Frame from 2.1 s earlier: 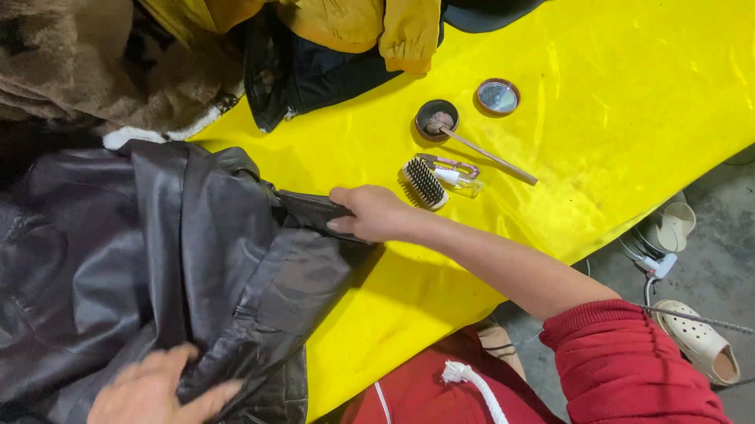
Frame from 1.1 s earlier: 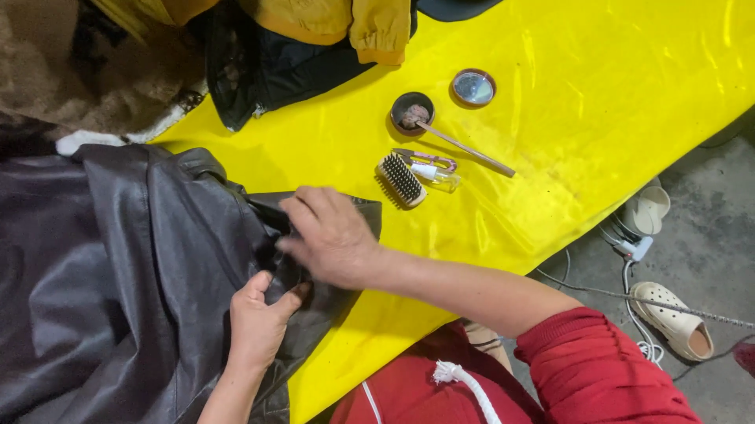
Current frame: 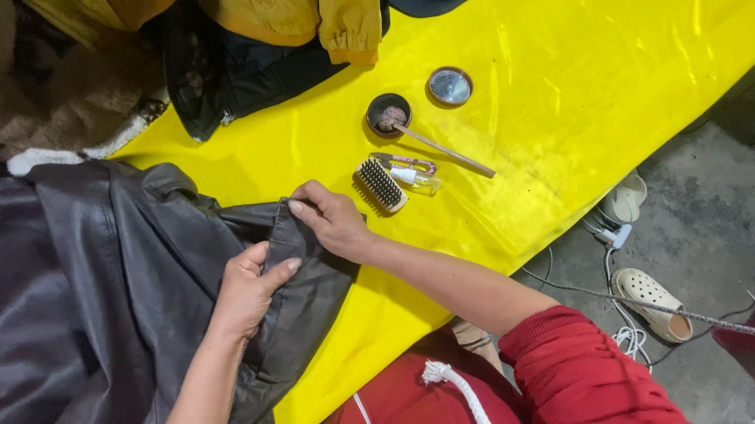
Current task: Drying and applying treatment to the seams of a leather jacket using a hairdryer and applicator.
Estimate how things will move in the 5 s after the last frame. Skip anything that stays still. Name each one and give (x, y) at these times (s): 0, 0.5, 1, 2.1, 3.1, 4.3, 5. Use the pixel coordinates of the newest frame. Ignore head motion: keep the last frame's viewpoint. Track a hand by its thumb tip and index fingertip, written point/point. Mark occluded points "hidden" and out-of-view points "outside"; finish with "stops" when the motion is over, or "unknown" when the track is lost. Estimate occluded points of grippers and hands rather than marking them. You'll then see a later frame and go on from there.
dark leather jacket: (147, 292) (159, 290) (152, 299) (136, 309) (139, 305) stops
wooden stick applicator with cloth tip: (436, 146) (436, 146) (438, 143) (296, 233) (374, 213) (337, 283) (317, 299)
left hand: (300, 263)/(296, 250) (289, 252)/(290, 250) (294, 256)/(290, 252) (275, 261)/(289, 250) (276, 250)/(283, 247) (267, 242)/(282, 244) (265, 238)/(278, 244)
right hand: (294, 205)/(292, 203) (302, 208)/(299, 187) (408, 136)/(386, 114) (293, 235)/(262, 233) (342, 223)/(309, 239) (299, 297)/(272, 308) (270, 325)/(243, 337)

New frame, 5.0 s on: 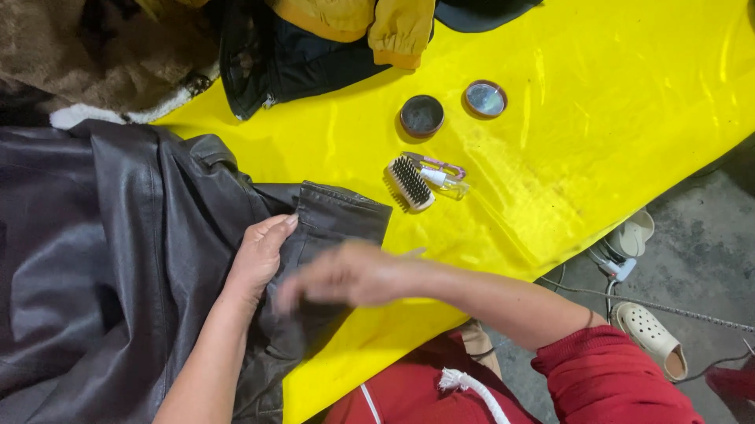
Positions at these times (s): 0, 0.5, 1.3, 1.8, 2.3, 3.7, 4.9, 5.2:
dark leather jacket: (168, 266) (168, 267) (168, 263) (167, 267) (179, 266) (167, 271) (191, 255) (181, 262)
wooden stick applicator with cloth tip: (352, 276) (354, 259) (356, 252) (374, 232) (471, 98) (374, 223) (469, 143) (467, 147)
left hand: (291, 219)/(302, 226) (289, 221)/(298, 227) (291, 221)/(297, 224) (289, 218)/(299, 221) (315, 237)/(311, 233) (295, 220)/(304, 221) (301, 217)/(300, 223) (294, 215)/(299, 218)
right hand: (302, 296)/(275, 303) (303, 279)/(271, 277) (310, 262)/(282, 261) (320, 236)/(292, 231) (450, 113)/(430, 86) (321, 221)/(299, 223) (437, 160)/(431, 145) (449, 185)/(442, 169)

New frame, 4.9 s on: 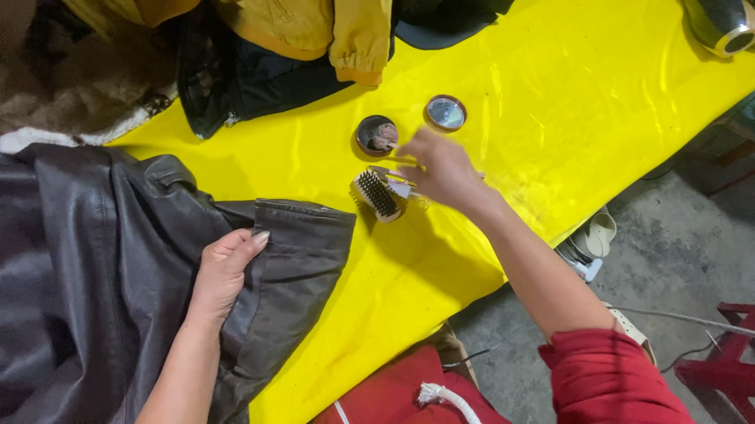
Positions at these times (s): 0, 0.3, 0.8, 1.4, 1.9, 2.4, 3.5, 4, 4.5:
dark leather jacket: (147, 280) (136, 288) (121, 298) (121, 300) (121, 299) (107, 310) (97, 307) (104, 297) (130, 281)
small clear spray bottle with white top: (405, 191) (409, 194) (271, 223) (290, 189) (295, 206) (299, 218) (225, 280) (338, 160) (380, 138)
left hand: (267, 235)/(266, 241) (258, 233)/(264, 236) (258, 232)/(267, 231) (258, 229)/(275, 235) (257, 230)/(270, 230) (256, 327)/(244, 280) (199, 338)/(181, 341) (181, 345)/(167, 350) (188, 360)/(171, 372)
right hand: (403, 173)/(396, 159) (417, 197)/(409, 182) (288, 230)/(254, 179) (297, 188)/(268, 150) (260, 278)/(225, 264) (295, 227)/(295, 214) (240, 265)/(207, 254) (307, 191)/(320, 159) (365, 147)/(366, 139)

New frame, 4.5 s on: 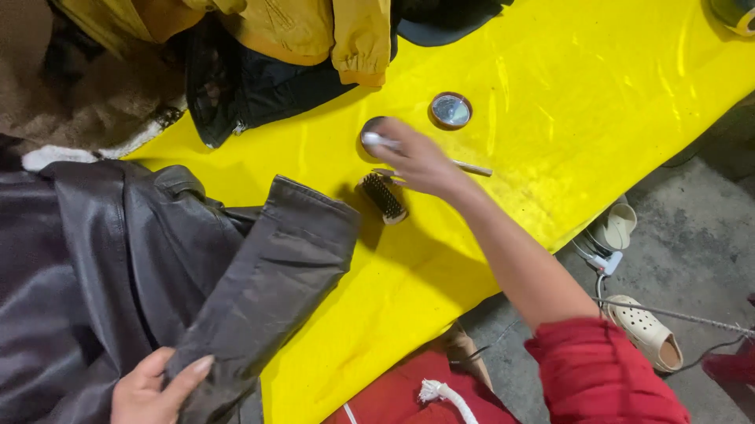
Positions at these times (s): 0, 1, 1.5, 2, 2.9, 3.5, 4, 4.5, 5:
dark leather jacket: (151, 289) (131, 307) (131, 312) stops
small clear spray bottle with white top: (383, 143) (434, 184) stops
wooden brush with black bristles: (383, 199) (383, 200) (287, 244) (290, 239) (310, 217) (300, 237) (297, 226) (328, 198) (327, 203)
left hand: (207, 363)/(192, 375) (262, 299)/(252, 285) (269, 301)/(277, 297) (261, 302)/(271, 296) (280, 253)/(286, 245) (276, 252)/(282, 250) (277, 253)/(284, 251) (277, 251)/(282, 251) (293, 258)/(291, 264)
right hand: (370, 152)/(371, 143) (391, 211)/(396, 188) (295, 255)/(277, 234) (297, 265)/(281, 255) (318, 220)/(305, 196) (308, 249)/(289, 235) (305, 235)/(292, 224) (324, 205)/(313, 184) (324, 220)/(310, 202)

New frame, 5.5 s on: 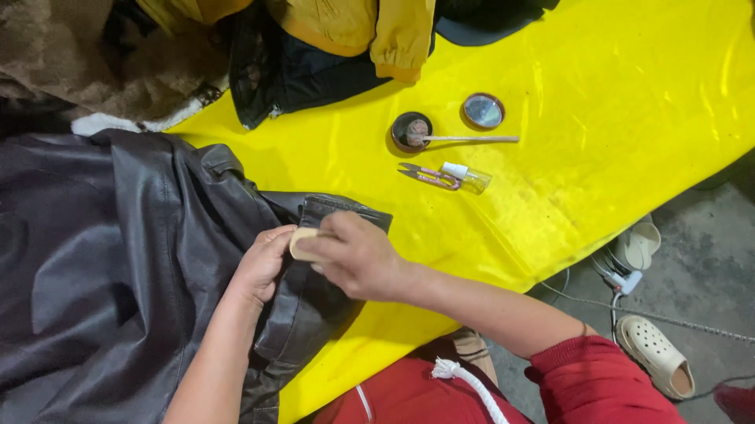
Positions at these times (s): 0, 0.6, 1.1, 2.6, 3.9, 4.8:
dark leather jacket: (165, 271) (170, 265) (168, 265) (165, 242) stops
wooden brush with black bristles: (313, 245) (397, 195) (428, 206) stops
pink thread snips: (429, 175) (429, 175) (419, 169) (325, 204) (346, 205) hidden
left hand: (301, 232)/(303, 240) (295, 224)/(298, 226) (302, 231)/(299, 231) (290, 234)/(288, 220) (307, 243)/(304, 237) (312, 238)/(308, 232)
right hand: (314, 271)/(300, 257) (393, 216)/(382, 196) (426, 180)/(423, 168) (305, 236)/(306, 228) (304, 236)/(324, 220) (332, 176)/(336, 185)

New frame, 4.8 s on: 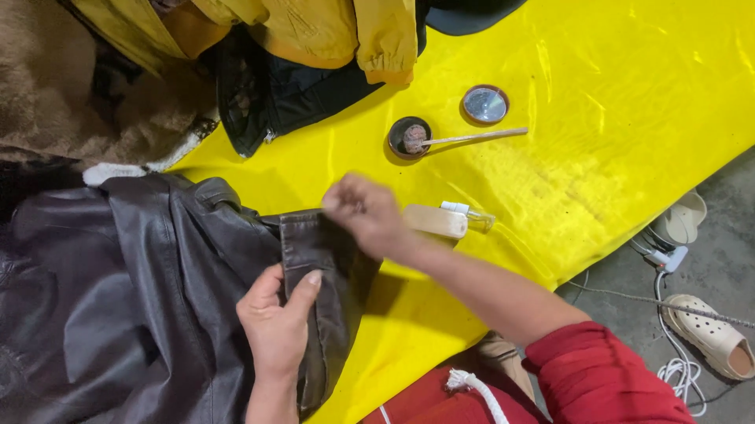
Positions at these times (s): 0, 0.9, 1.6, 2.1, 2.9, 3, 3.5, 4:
pink thread snips: hidden (336, 236) (358, 208) (326, 243) (313, 251) (312, 256) (332, 212) (334, 249)
left hand: (314, 273)/(309, 268) (311, 271)/(309, 261) (297, 266)/(291, 248) (303, 275)/(301, 259) (305, 273)/(301, 259) (305, 272)/(301, 256) (309, 274)/(308, 266) (289, 263)/(297, 258)
right hand: (324, 211)/(330, 219) (302, 259)/(307, 238) (329, 213)/(330, 203) (309, 264)/(313, 246) (309, 264)/(291, 243) (309, 268)/(290, 246) (316, 217)/(323, 204) (310, 264)/(320, 233)

